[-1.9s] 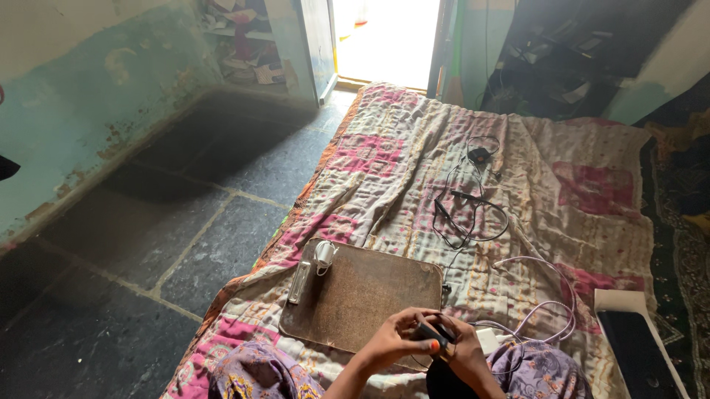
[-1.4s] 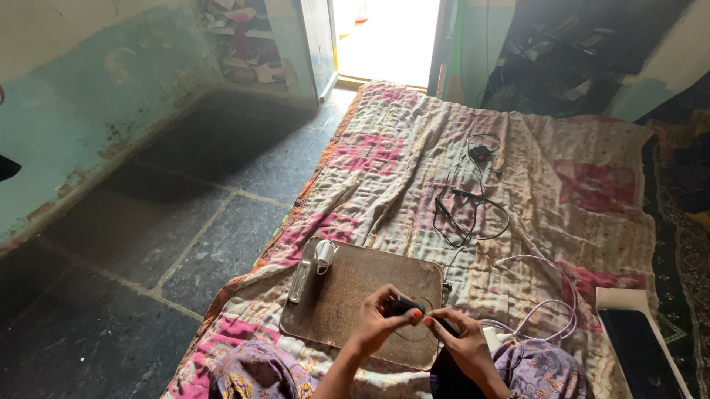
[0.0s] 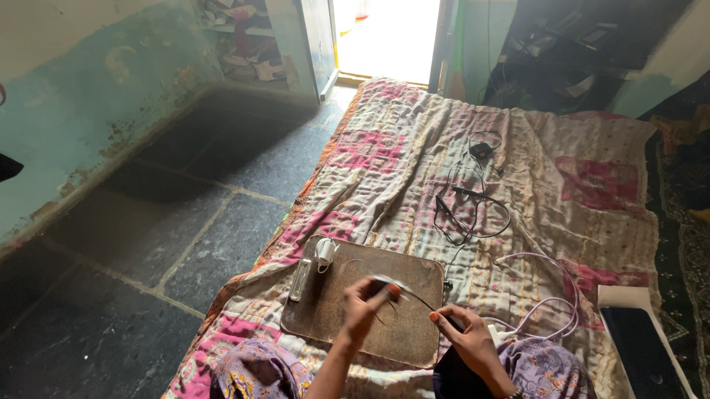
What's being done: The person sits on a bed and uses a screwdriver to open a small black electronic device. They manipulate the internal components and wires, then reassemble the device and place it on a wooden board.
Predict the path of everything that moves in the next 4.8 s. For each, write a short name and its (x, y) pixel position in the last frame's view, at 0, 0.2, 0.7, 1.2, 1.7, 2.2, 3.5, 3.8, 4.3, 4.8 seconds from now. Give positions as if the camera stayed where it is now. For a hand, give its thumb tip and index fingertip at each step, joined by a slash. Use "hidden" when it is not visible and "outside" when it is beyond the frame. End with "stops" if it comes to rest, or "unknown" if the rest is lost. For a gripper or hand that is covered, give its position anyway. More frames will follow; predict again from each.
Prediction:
black charger with thin cable: (380, 288) (342, 270) (334, 267) (325, 265) (313, 265) (311, 267) (419, 309) (422, 318) (418, 315) (416, 313)
dark navy cloth: (453, 368) (459, 368) (458, 368) (459, 362) (456, 362) (475, 357) (444, 358) (444, 364) (444, 362) (447, 355)
left hand: (393, 289)/(393, 288) (347, 268)/(350, 271) (338, 265)/(339, 268) (327, 263)/(328, 265) (318, 264)/(317, 262) (314, 266)/(313, 261) (424, 319)/(422, 318) (427, 329)/(421, 327) (427, 329)/(420, 313) (419, 324)/(417, 311)
right hand: (435, 318)/(434, 320) (442, 315)/(441, 315) (441, 327)/(442, 329) (444, 321)/(442, 313) (443, 328)/(438, 312) (479, 303)/(471, 300) (448, 309)/(441, 299) (439, 318)/(434, 307) (439, 320)/(435, 305) (445, 313)/(442, 296)

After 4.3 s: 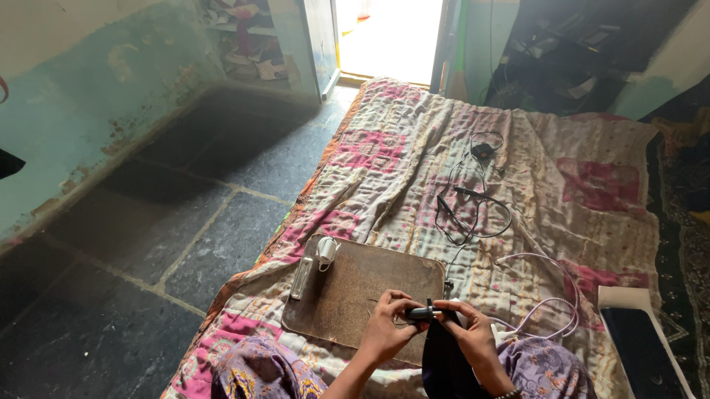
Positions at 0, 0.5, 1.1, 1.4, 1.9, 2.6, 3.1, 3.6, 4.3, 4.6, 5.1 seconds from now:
black charger with thin cable: (418, 314) (416, 311) (425, 316) (399, 289) (415, 311) (409, 297) (393, 283) (422, 311) (392, 287) (414, 307) (400, 301)
dark navy cloth: (444, 360) (448, 354) (444, 361) (449, 351) (442, 361) (446, 360) (467, 356) (440, 359) (439, 358) (436, 361) (452, 352)
left hand: (427, 328)/(421, 312) (419, 323)/(417, 310) (429, 323)/(426, 313) (404, 294)/(400, 282) (423, 313)/(416, 311) (413, 299)/(406, 297) (399, 286)/(388, 284) (428, 323)/(415, 315) (401, 290)/(387, 285) (424, 316)/(409, 302) (410, 307)/(400, 291)
right hand: (439, 318)/(435, 303) (445, 312)/(443, 295) (450, 320)/(443, 304) (452, 308)/(453, 289) (433, 319)/(432, 300) (448, 308)/(449, 300) (492, 297)/(496, 290) (427, 319)/(432, 292) (435, 312)/(432, 294) (420, 334)/(427, 289) (459, 306)/(462, 286)

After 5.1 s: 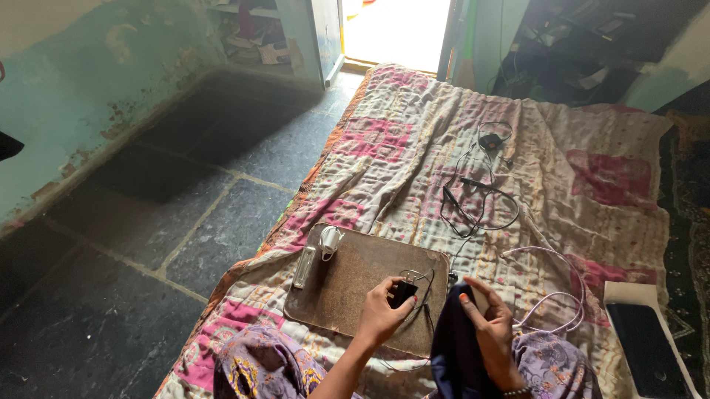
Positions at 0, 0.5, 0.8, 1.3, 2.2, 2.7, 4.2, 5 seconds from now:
black charger with thin cable: (404, 294) (409, 299) (406, 290) (344, 257) (408, 294) (373, 268) (378, 279) (406, 301)
dark navy cloth: (455, 346) (440, 359) (438, 362) (447, 361) (444, 362) stops
left hand: (413, 300)/(404, 284) (422, 304)/(416, 292) (415, 294)/(412, 284) (347, 255)/(335, 245) (433, 314)/(433, 303) (394, 283)/(394, 280) (404, 284)/(403, 286) (427, 311)/(427, 317)
right hand: (463, 300)/(466, 280) (424, 324)/(427, 280) (423, 319)/(425, 285) (437, 313)/(438, 283) (434, 315)/(438, 282) (428, 320)/(429, 287) (424, 323)/(429, 286) (428, 319)/(441, 279)

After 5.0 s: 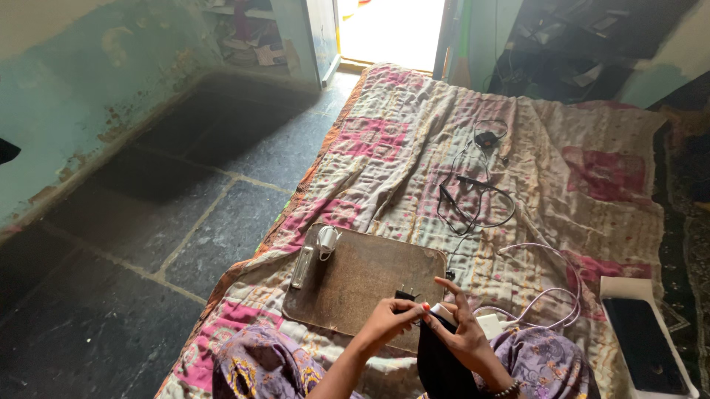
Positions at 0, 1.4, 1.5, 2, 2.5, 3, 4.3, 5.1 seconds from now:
black charger with thin cable: (405, 300) (404, 291) (405, 291) (364, 265) (408, 293) (398, 284) (407, 291) (415, 304)
left hand: (425, 310)/(426, 316) (433, 311)/(437, 295) (432, 309)/(432, 302) (387, 276)/(389, 273) (428, 311)/(433, 301) (422, 310)/(417, 304) (436, 311)/(426, 304) (426, 308)/(430, 319)
right hand: (426, 319)/(439, 278) (431, 316)/(441, 278) (433, 314)/(444, 277) (428, 317)/(432, 289) (431, 318)/(429, 293) (431, 313)/(432, 288) (443, 311)/(445, 296) (440, 313)/(438, 294)

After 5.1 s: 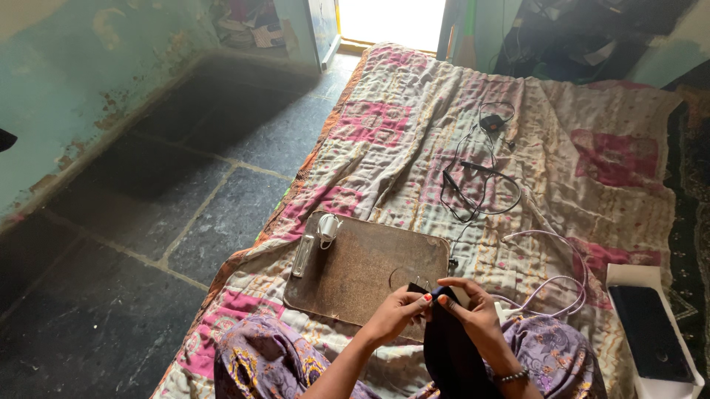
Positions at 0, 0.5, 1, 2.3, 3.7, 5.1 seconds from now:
black charger with thin cable: (416, 293) (417, 286) (418, 287) (407, 280) (413, 286) (426, 302)
left hand: (427, 296)/(431, 307) (435, 302)/(428, 313) (435, 304)/(428, 310) (426, 297)/(419, 298) (429, 309)/(426, 301) (424, 323)/(438, 326)
right hand: (441, 300)/(439, 281) (447, 294)/(446, 280) (444, 297)/(440, 281) (455, 290)/(461, 265) (439, 302)/(444, 270) (443, 307)/(437, 287)

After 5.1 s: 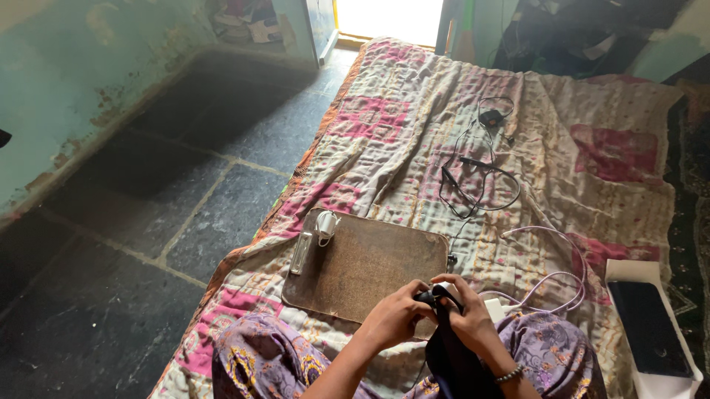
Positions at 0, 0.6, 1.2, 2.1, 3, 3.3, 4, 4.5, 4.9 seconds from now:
black charger with thin cable: (424, 299) (422, 301) (421, 309) (414, 302) (420, 305) (420, 303) (425, 304) (412, 271) (406, 274)
left hand: (422, 320)/(436, 323) (410, 317)/(425, 318) (415, 320)/(433, 308) (407, 313)/(421, 304) (417, 316)/(437, 305) (425, 312)/(437, 305) (430, 315)/(442, 306) (413, 279)/(401, 247) (409, 286)/(414, 255)
right hand: (441, 304)/(435, 284) (437, 301)/(434, 276) (442, 299)/(438, 271) (438, 298)/(440, 269) (439, 297)/(433, 270) (443, 295)/(437, 277) (447, 290)/(445, 272) (469, 272)/(466, 260) (469, 280)/(473, 265)

